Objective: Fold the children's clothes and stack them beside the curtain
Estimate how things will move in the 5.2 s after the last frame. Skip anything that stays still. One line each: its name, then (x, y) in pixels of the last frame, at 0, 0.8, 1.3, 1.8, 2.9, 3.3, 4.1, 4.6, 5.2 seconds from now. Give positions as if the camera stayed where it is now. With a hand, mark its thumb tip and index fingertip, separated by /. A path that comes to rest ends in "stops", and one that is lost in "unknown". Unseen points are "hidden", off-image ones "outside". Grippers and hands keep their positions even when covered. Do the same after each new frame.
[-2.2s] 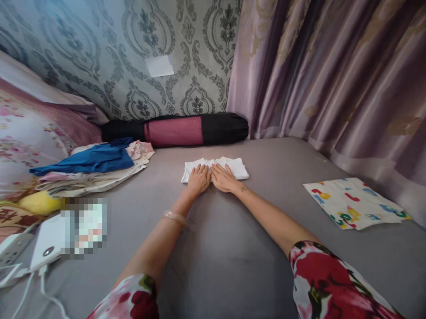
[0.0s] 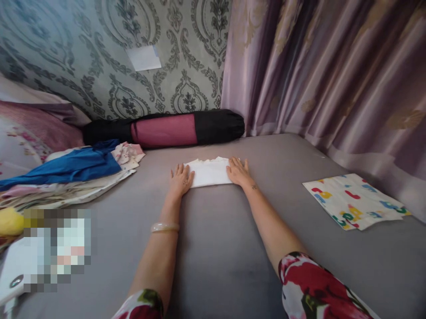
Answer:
left hand: (193, 172)/(188, 166) (194, 170)/(189, 165) (198, 173)/(193, 167) (205, 172)/(201, 166) (201, 172)/(202, 168) (180, 175)/(177, 172) (175, 175)/(175, 172) stops
right hand: (228, 166)/(229, 160) (224, 166)/(227, 160) (219, 170)/(222, 164) (213, 171)/(214, 164) (209, 175)/(207, 167) (198, 170)/(202, 163) (190, 171)/(194, 163) (188, 172)/(192, 164) (182, 173)/(185, 166)

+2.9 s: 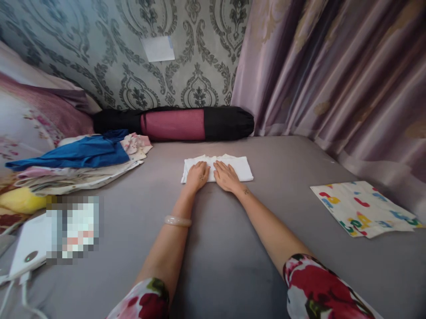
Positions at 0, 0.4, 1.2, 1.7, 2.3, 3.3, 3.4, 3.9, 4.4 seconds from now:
left hand: (208, 168)/(209, 164) (186, 169)/(184, 167) (181, 169)/(182, 167) (180, 169)/(182, 166) (179, 168)/(181, 166) (195, 169)/(199, 163) (195, 170)/(200, 165) (203, 170)/(205, 167) (208, 169)/(206, 164)
right hand: (215, 172)/(214, 164) (206, 166)/(209, 159) (197, 167)/(201, 159) (195, 167)/(199, 159) (189, 168)/(192, 161) (199, 168)/(200, 161) (198, 169)/(200, 161) (209, 166)/(210, 160) (214, 166)/(215, 159)

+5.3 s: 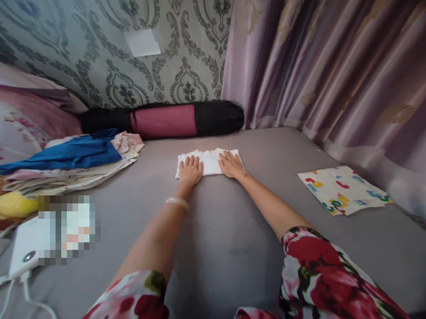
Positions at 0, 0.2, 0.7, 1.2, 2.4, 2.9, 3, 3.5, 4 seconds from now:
white children's garment: (210, 163) (210, 163) (211, 163) (210, 163) (209, 162) (208, 152) (208, 148) (210, 168) (211, 188)
left hand: (201, 164)/(198, 158) (201, 164)/(198, 158) (201, 164)/(195, 157) (190, 159)/(191, 160) (185, 156)/(187, 152) (181, 148)/(183, 147) (179, 146)/(182, 144) (175, 170)/(180, 167) (173, 204)/(185, 200)
right hand: (219, 160)/(220, 154) (219, 161)/(220, 155) (224, 158)/(228, 151) (228, 155)/(227, 154) (232, 152)/(229, 149) (236, 144)/(233, 141) (237, 142)/(234, 139) (244, 164)/(239, 164) (249, 196)/(240, 196)

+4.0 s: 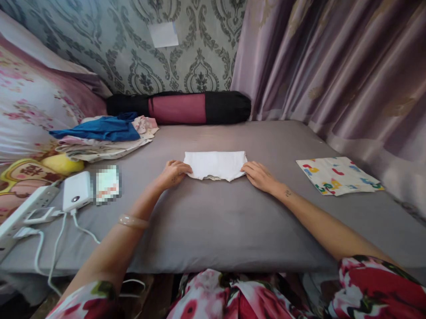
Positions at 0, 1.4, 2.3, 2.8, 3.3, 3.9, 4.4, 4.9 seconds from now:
left hand: (183, 175)/(193, 174) (209, 160)/(201, 153) (203, 159)/(198, 152) (206, 161)/(202, 155) (212, 160)/(209, 153) (213, 161)/(209, 154) (209, 161)/(210, 155) (195, 164)/(195, 158)
right hand: (249, 174)/(241, 174) (224, 160)/(229, 153) (231, 158)/(233, 150) (227, 161)/(230, 153) (221, 160)/(223, 152) (220, 160)/(222, 153) (214, 160)/(215, 153) (209, 159)/(209, 151)

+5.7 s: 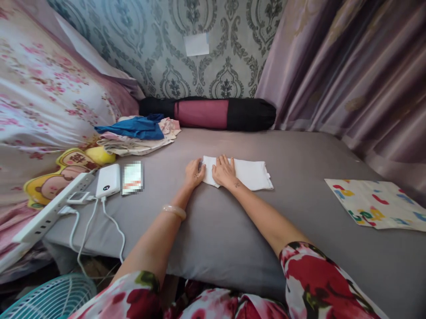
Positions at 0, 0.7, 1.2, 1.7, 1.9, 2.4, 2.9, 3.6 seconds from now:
left hand: (203, 166)/(203, 160) (198, 166)/(200, 160) (196, 167)/(200, 160) (194, 162)/(197, 157) (195, 161)/(199, 157) (209, 170)/(213, 162) (212, 171)/(214, 164) (213, 173)/(213, 165)
right hand: (214, 166)/(217, 159) (210, 167)/(213, 159) (205, 167)/(208, 158) (199, 166)/(202, 158) (200, 166)/(202, 158) (212, 167)/(213, 159) (220, 166)/(222, 158) (226, 166)/(230, 159)

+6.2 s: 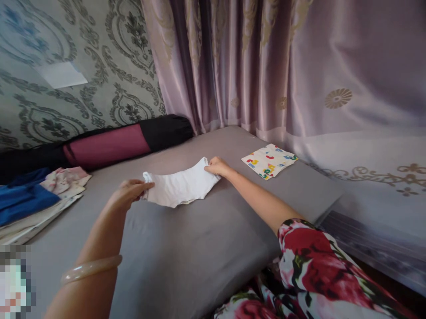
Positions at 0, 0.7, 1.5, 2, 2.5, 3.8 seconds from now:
white children's garment: (181, 187) (264, 153) (268, 156) (266, 160) (264, 161) (274, 156)
left hand: (156, 181)/(148, 187) (243, 155)/(241, 156) (254, 165)/(253, 166) unknown
right hand: (206, 170)/(209, 173) (281, 137)/(282, 133) (287, 138)/(287, 137) (272, 145)/(274, 144) (270, 147)/(274, 146) (238, 158)/(244, 153)

